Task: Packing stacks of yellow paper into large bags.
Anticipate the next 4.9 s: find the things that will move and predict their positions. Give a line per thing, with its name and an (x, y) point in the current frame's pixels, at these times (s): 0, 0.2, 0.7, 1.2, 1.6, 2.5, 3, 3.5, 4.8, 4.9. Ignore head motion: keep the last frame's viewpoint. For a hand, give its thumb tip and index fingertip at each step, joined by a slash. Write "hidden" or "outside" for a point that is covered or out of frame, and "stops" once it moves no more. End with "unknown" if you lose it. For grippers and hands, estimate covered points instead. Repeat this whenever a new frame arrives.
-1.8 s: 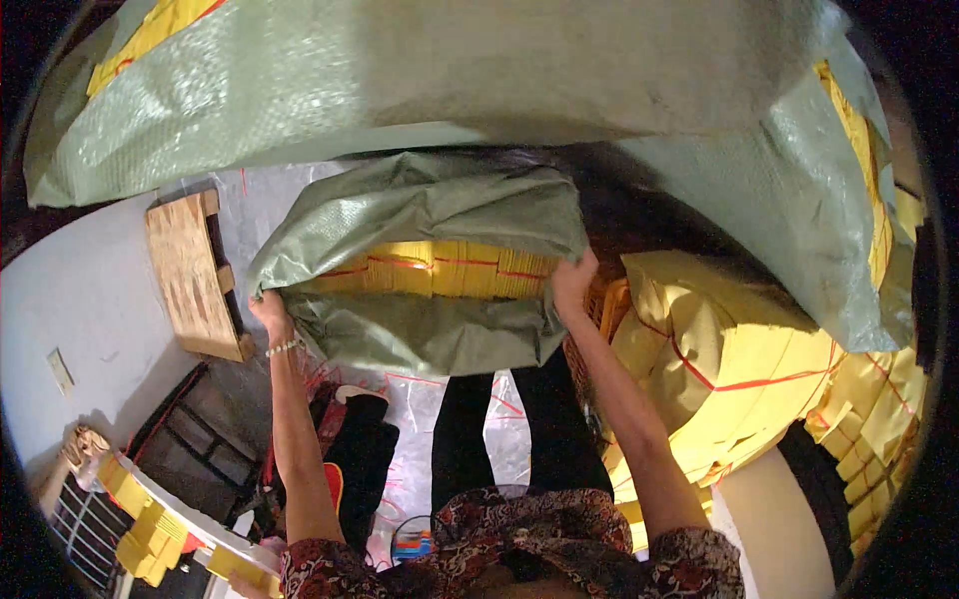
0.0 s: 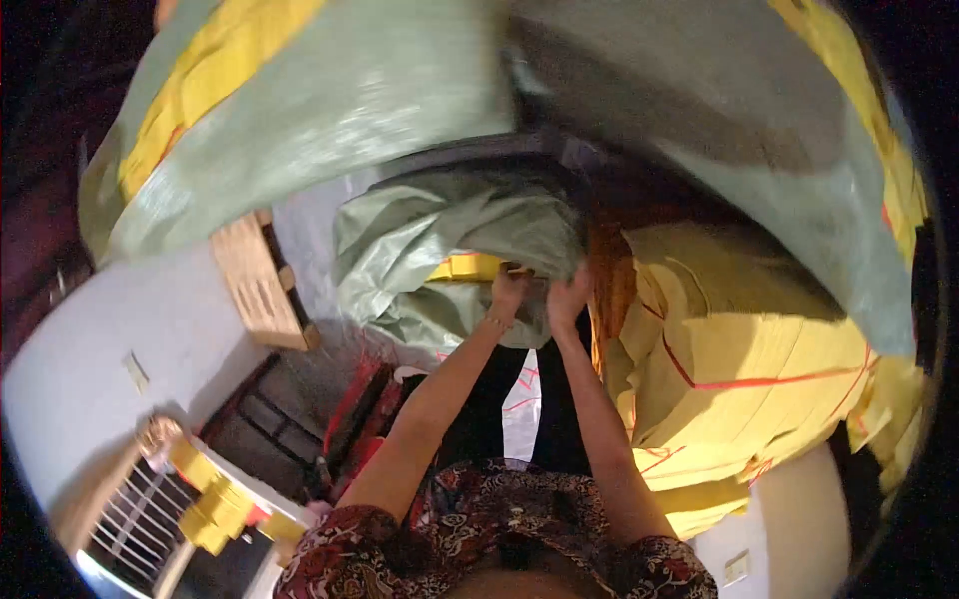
green woven sack filled with yellow paper: (458, 258) (465, 261) (465, 249) (440, 245) (417, 258) (438, 253) (425, 241) (422, 247) (448, 258) (450, 253)
left hand: (530, 273)/(520, 267) (472, 281)/(441, 266) (412, 281)/(357, 285) (404, 269)/(382, 264) (391, 276)/(374, 279) (411, 307)/(407, 305) (407, 304)/(396, 296) (403, 309)/(392, 302) (324, 267)/(328, 256) (329, 262)/(333, 251)
right hand: (556, 267)/(567, 253) (569, 267)/(595, 250) (485, 219)/(447, 182) (509, 190)/(491, 158) (466, 273)/(455, 265) (497, 262)/(487, 253) (455, 256)/(445, 247) (433, 260)/(422, 250) (595, 230)/(601, 214) (594, 226)/(600, 209)

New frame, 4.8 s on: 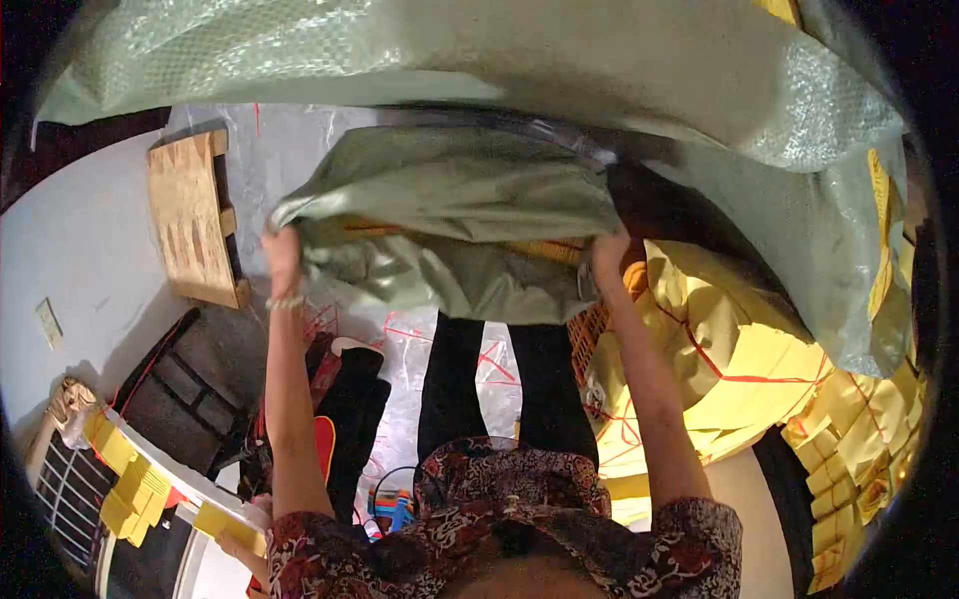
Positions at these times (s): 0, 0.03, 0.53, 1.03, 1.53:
left hand: (289, 218)/(293, 206) (295, 213)/(299, 201) (289, 240)/(289, 224) (286, 206)/(275, 202) (360, 208)/(333, 169)
right hand: (596, 224)/(600, 210) (595, 220)/(600, 206) (597, 230)/(597, 217) (566, 231)/(578, 202) (569, 176)/(564, 165)

